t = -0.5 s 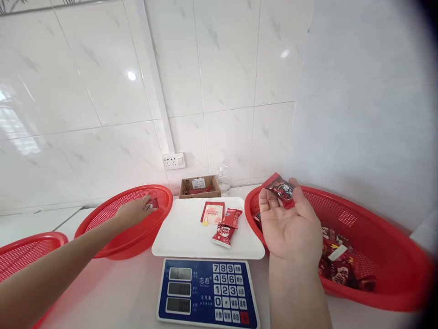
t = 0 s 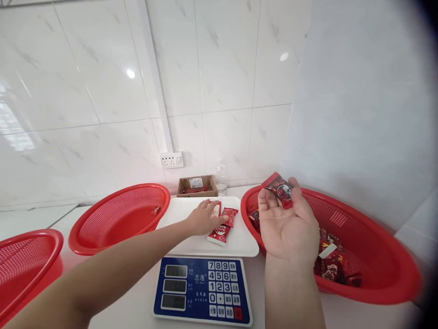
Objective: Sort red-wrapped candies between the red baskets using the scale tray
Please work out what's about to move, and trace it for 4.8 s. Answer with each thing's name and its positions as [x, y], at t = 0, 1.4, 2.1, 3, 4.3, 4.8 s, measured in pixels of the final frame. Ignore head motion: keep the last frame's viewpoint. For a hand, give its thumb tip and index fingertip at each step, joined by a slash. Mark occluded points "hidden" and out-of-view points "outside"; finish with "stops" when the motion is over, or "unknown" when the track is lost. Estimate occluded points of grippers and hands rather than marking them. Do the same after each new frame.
pale pink packet with red border: [216, 208] [109, 233] [109, 233] [109, 233] hidden hidden
red candy with white logo and edge: [220, 234] [220, 234] [157, 206] hidden [134, 223] hidden
red and black candy: [280, 190] [277, 189] [265, 186] [210, 221] [214, 206] [214, 206]
left hand: [226, 216]/[216, 201] [214, 239]/[218, 219] [165, 207]/[165, 209] [142, 233]/[143, 221] unknown
right hand: [294, 187]/[294, 180] [291, 187]/[294, 181] [271, 188]/[279, 179] [204, 217]/[203, 199] [275, 242]/[265, 224] [291, 218]/[290, 215]

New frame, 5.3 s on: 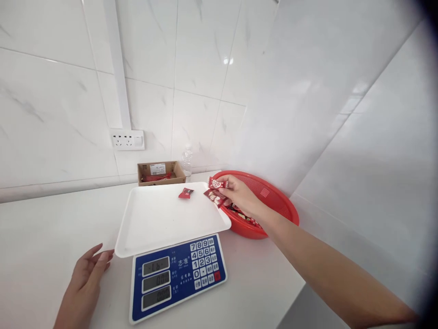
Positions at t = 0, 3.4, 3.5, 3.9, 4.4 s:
maroon candy with white lettering: [215, 197] [171, 222] stops
red candy with white pattern: [218, 184] [187, 210] stops
red candy with gold characters: hidden [244, 177] [231, 179] [198, 196] [177, 206]
right hand: [221, 189]/[216, 184] [246, 180]/[246, 183] [237, 175]/[235, 181] [196, 202]/[191, 194] [167, 213]/[166, 199]

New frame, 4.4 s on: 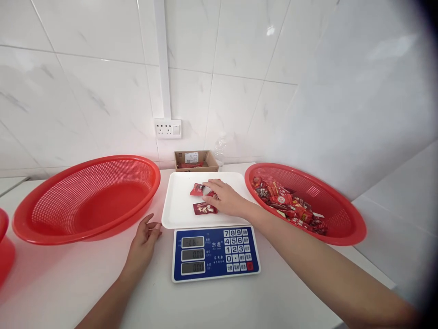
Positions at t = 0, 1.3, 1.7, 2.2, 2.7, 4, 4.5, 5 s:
red candy with white pattern: [220, 197] [220, 197] [220, 197] [220, 197] [220, 197] [227, 199] [233, 200] [233, 200]
red candy with gold characters: [211, 193] [220, 184] stops
left hand: [160, 221]/[155, 216] [210, 207]/[206, 193] [236, 205]/[223, 184] [241, 208]/[229, 189] [237, 201]/[225, 186] [229, 204]/[217, 180] [186, 186]/[174, 171] [154, 191]/[147, 183]
right hand: [203, 198]/[201, 185] outside outside outside outside/[433, 174] [234, 201]/[219, 193] [241, 188]/[230, 178] [240, 191]/[228, 179]

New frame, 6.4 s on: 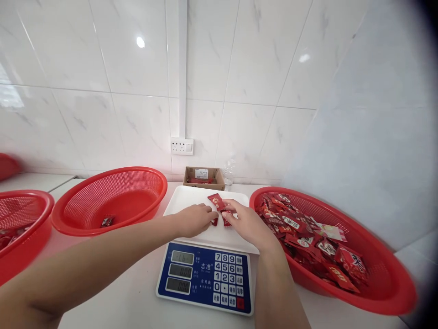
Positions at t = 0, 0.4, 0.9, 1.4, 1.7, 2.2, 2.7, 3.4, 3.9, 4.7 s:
maroon candy with white lettering: [214, 220] [158, 193] [132, 212] stops
red candy with white pattern: [228, 219] [228, 219] [227, 214] [228, 210] [233, 204] [239, 233] [242, 232] [230, 233] [216, 233] [213, 231]
red candy with gold characters: [217, 201] [217, 201] [219, 205] [208, 197] [212, 209] [221, 217] [211, 207] [210, 206] [196, 209] [193, 213]
left hand: [210, 224]/[216, 224] [159, 194]/[160, 195] [208, 212]/[224, 204] [207, 188]/[211, 187] [215, 202]/[212, 200] [229, 222]/[223, 212] [220, 207]/[210, 200] [198, 199]/[201, 215] [192, 204]/[205, 210] [188, 198]/[184, 220]
right hand: [225, 212]/[219, 201] [228, 211]/[224, 200] [224, 222]/[218, 211] [232, 210]/[221, 207] [240, 196]/[230, 191] [223, 206]/[232, 218] [225, 209]/[223, 212] [218, 208]/[224, 222] [207, 212]/[209, 227] [206, 207]/[217, 227]

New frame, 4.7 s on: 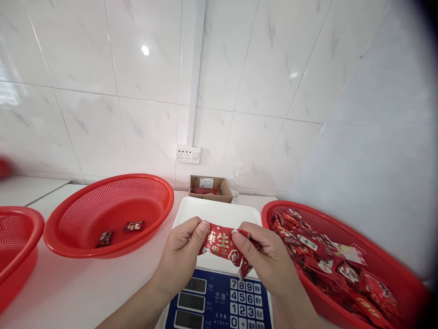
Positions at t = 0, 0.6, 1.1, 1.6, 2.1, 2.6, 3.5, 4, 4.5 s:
red candy with white pattern: [245, 266] [248, 267] [255, 265] [251, 277] [246, 264] [247, 270] [243, 271] [243, 263] [239, 260]
red candy with gold characters: [220, 242] [222, 244] [221, 243] [225, 248] [221, 237] [217, 231] [217, 226] [215, 223] [214, 228]
left hand: [210, 220]/[202, 245] [209, 222]/[204, 247] [233, 256]/[227, 229] [230, 253]/[230, 249] [221, 234]/[225, 232] [209, 219]/[209, 224] [213, 224]/[207, 219] [224, 229]/[221, 233] [223, 231]/[213, 211]
right hand: [231, 231]/[241, 256] [235, 230]/[247, 257] [237, 241]/[237, 248] [229, 253]/[231, 245] [231, 235]/[232, 240] [226, 234]/[222, 232] [226, 231]/[228, 250] [229, 223]/[232, 242] [227, 224]/[222, 229]

